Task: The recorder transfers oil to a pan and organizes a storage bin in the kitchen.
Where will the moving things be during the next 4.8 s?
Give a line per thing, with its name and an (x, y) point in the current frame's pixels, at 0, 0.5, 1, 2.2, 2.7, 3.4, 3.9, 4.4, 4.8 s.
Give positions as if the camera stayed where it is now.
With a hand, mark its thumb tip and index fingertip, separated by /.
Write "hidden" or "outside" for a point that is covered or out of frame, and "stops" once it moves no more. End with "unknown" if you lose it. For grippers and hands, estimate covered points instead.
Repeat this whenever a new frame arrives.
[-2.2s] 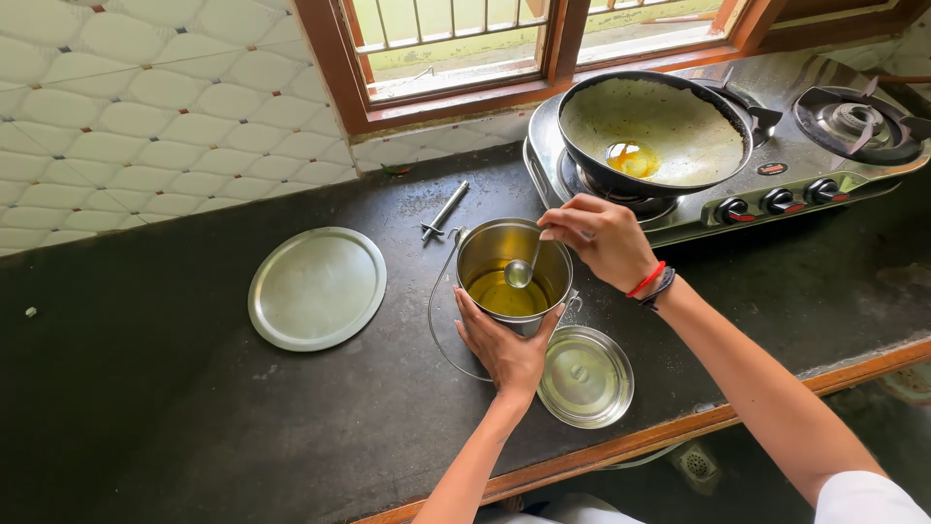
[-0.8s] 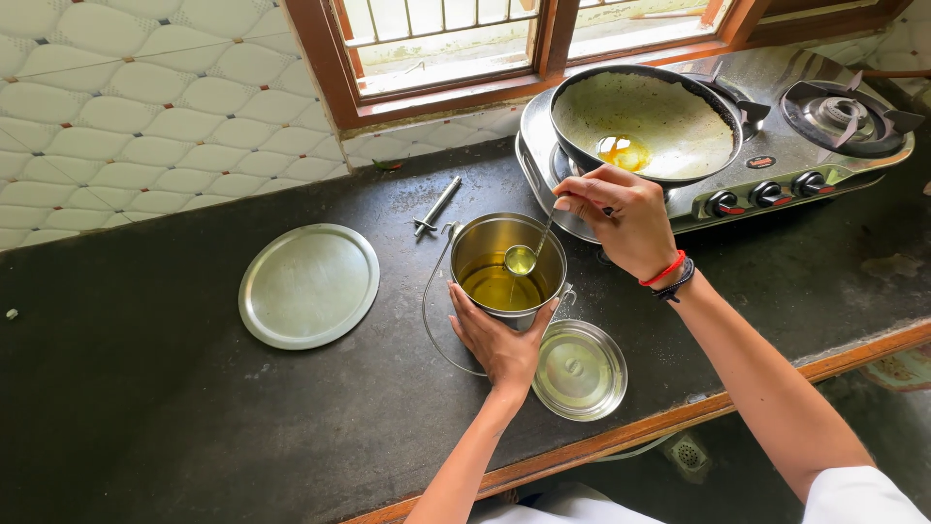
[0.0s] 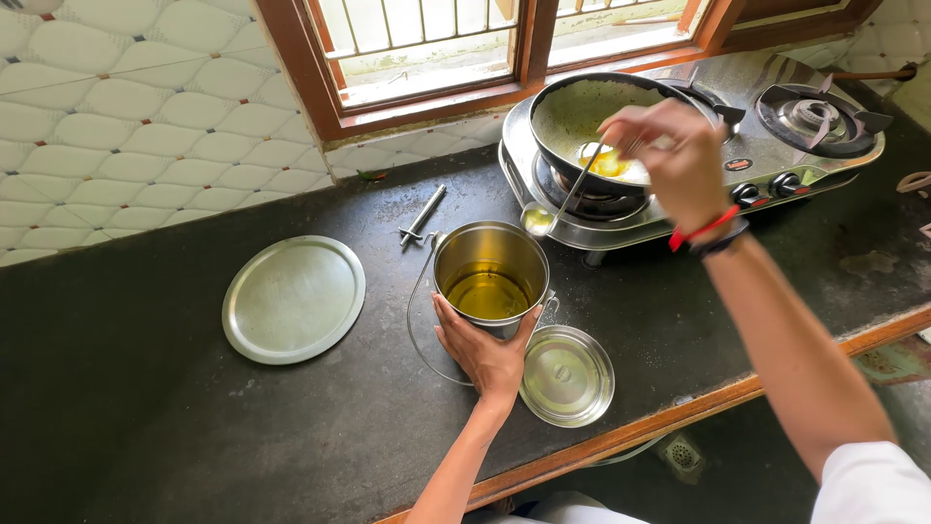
small steel ladle: (567, 196) (648, 81) (667, 65) (535, 260) (527, 296) stops
round steel can lid: (564, 376) (564, 376) (564, 376) (564, 376) (564, 376) (564, 376) (565, 373) (578, 347) (579, 270)
right hand: (619, 129)/(607, 125) (728, 26)/(719, 38) (727, 84)/(724, 88) (583, 231)/(582, 222) (542, 280)/(542, 264) (560, 289)/(561, 272) (534, 432)/(545, 416) (577, 351)/(583, 352) (633, 269)/(623, 277)

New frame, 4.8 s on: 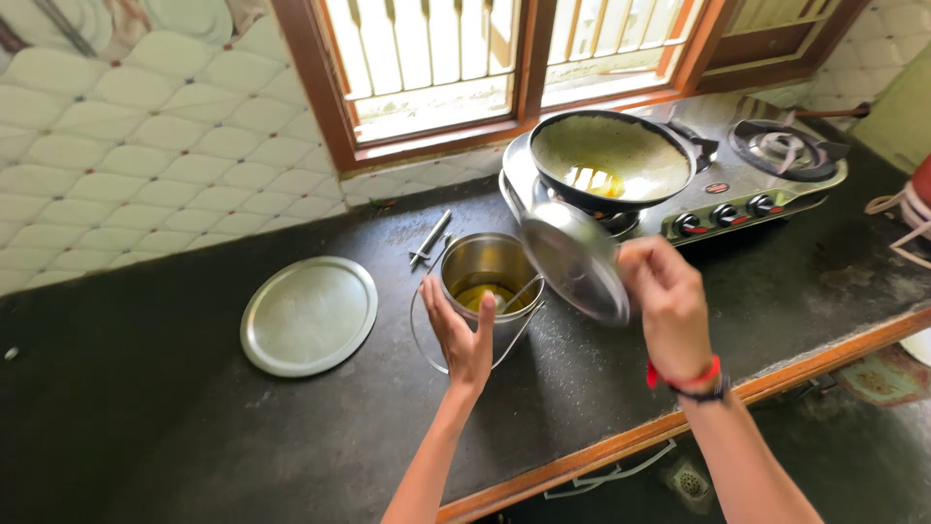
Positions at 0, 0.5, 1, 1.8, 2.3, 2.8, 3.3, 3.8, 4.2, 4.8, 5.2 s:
steel oil can with wire handle: (492, 285) (491, 319) (499, 315) (494, 310) (492, 310) (495, 306) (491, 304) (468, 310) (466, 305) (269, 502) outside
round steel can lid: (576, 263) (493, 257) (500, 263) (491, 263) (487, 270) (490, 267) (488, 268) (487, 267) (487, 267) (329, 401) outside
left hand: (493, 301)/(430, 277) (445, 273)/(432, 253) (461, 271)/(445, 258) (451, 262)/(413, 256) (444, 253)/(417, 258) (455, 254)/(427, 263) (454, 255)/(423, 257) (395, 302)/(383, 310) (383, 298)/(387, 295) (157, 466)/(167, 429) outside
right hand: (622, 258)/(614, 268) (554, 231)/(543, 231) (562, 241)/(546, 239) (526, 234)/(527, 234) (513, 230)/(521, 230) (509, 224)/(517, 228) (509, 226)/(514, 226) (483, 293)/(479, 283) (430, 366)/(431, 355) (238, 322)/(252, 334) outside

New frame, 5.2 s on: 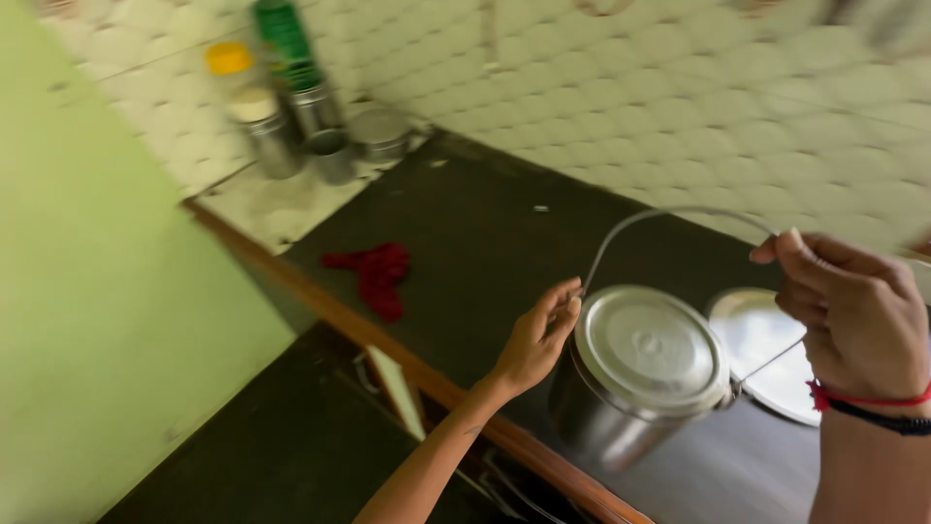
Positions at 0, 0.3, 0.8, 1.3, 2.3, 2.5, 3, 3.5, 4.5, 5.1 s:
steel oil can with wire handle: (628, 396) (455, 218) (340, 58) (332, 11) (345, 54) (345, 55) (349, 63) (349, 63) hidden hidden
round steel can lid: (650, 346) (488, 192) (366, 54) outside (352, 46) (353, 46) (352, 50) (352, 50) hidden hidden
left hand: (576, 302)/(575, 279) (413, 179)/(421, 167) (375, 101)/(331, 41) (381, 45)/(352, 8) (377, 82)/(369, 51) (377, 86)/(366, 50) (382, 51)/(377, 35) (389, 65)/(394, 52) (623, 296)/(645, 275) (587, 410)/(622, 392)
right hand: (793, 232)/(766, 253) (514, 55)/(509, 68) outside outside outside/(361, 5) outside/(368, 6) (373, 10)/(383, 3) (392, 73)/(401, 65) (648, 337)/(678, 333) (588, 521)/outside

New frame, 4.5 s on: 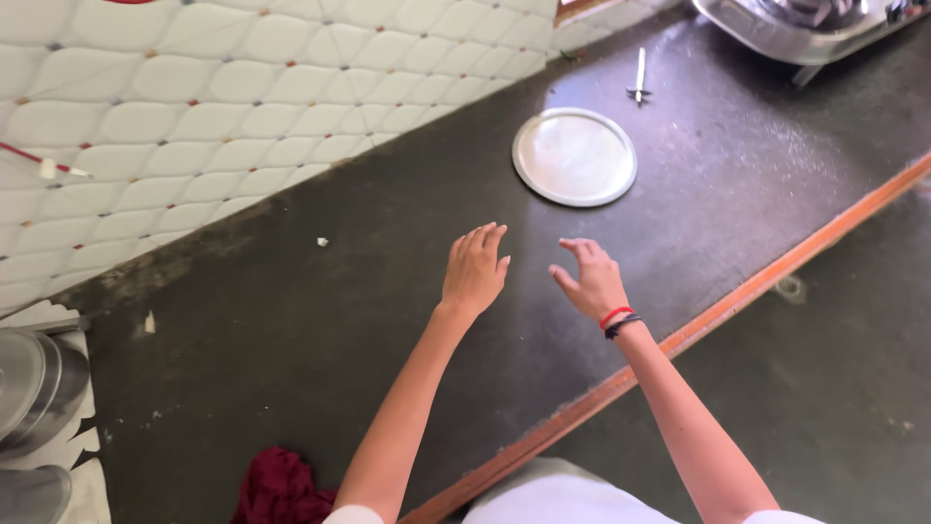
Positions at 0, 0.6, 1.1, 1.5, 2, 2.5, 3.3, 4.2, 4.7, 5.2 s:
left hand: (505, 260)/(500, 227) (583, 363)/(582, 322) outside unknown
right hand: (554, 268)/(564, 241) (703, 441)/(713, 412) outside unknown

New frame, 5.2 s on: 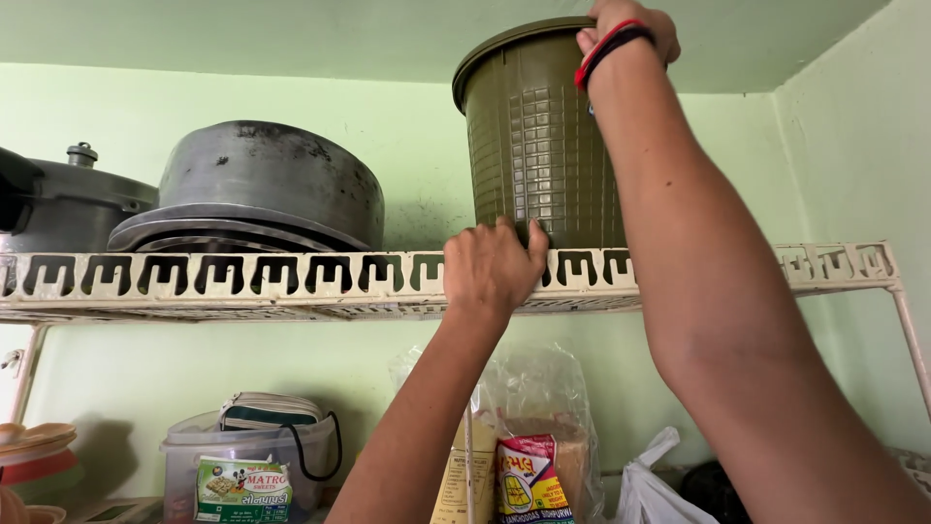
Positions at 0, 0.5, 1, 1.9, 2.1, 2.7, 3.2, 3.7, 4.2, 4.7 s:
olive green plastic bin: (541, 146) (573, 129) (563, 112) hidden hidden hidden hidden hidden hidden hidden
olive green bin lid with knob: (527, 32) (569, 7) outside outside hidden hidden hidden hidden hidden hidden
left hand: (534, 224)/(505, 262) (597, 231)/(488, 173) (610, 176)/(468, 62) unknown
right hand: (594, 34)/(598, 54) outside/(666, 10) outside unknown

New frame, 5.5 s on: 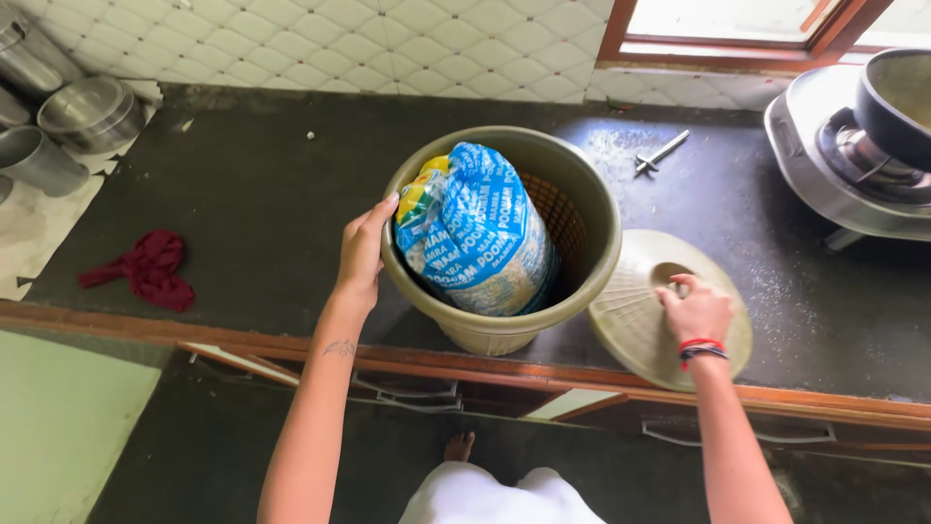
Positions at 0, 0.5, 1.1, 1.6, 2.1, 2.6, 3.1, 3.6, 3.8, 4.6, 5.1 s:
olive green plastic bin: (500, 240) (504, 242) (500, 235) (503, 249) (505, 233) (505, 233) (511, 259) (533, 294) (536, 281) (560, 294) (520, 259)
olive green bin lid with knob: (669, 309) (627, 310) stops
blue and yellow printed food bag: (473, 230) (473, 230) (463, 245) (642, 160) (651, 194) (659, 231) (633, 236) stops
grey-white plastic bag: hidden hidden hidden (483, 267) (483, 267) (490, 266) (483, 267) (489, 275) (481, 277) (508, 273) (486, 266)
left hand: (390, 197)/(408, 215) (401, 185)/(396, 191) (382, 194)/(390, 187) (413, 184)/(395, 155) (488, 233)/(490, 199) (506, 222)/(509, 199) (444, 236)/(439, 212) (430, 264)/(447, 249) (439, 254)/(449, 252) (484, 260)/(484, 268) (433, 234)/(441, 237)
right hand: (661, 288)/(677, 277) (644, 211)/(654, 204) (446, 286)/(442, 207) (772, 147)/(770, 135) unknown

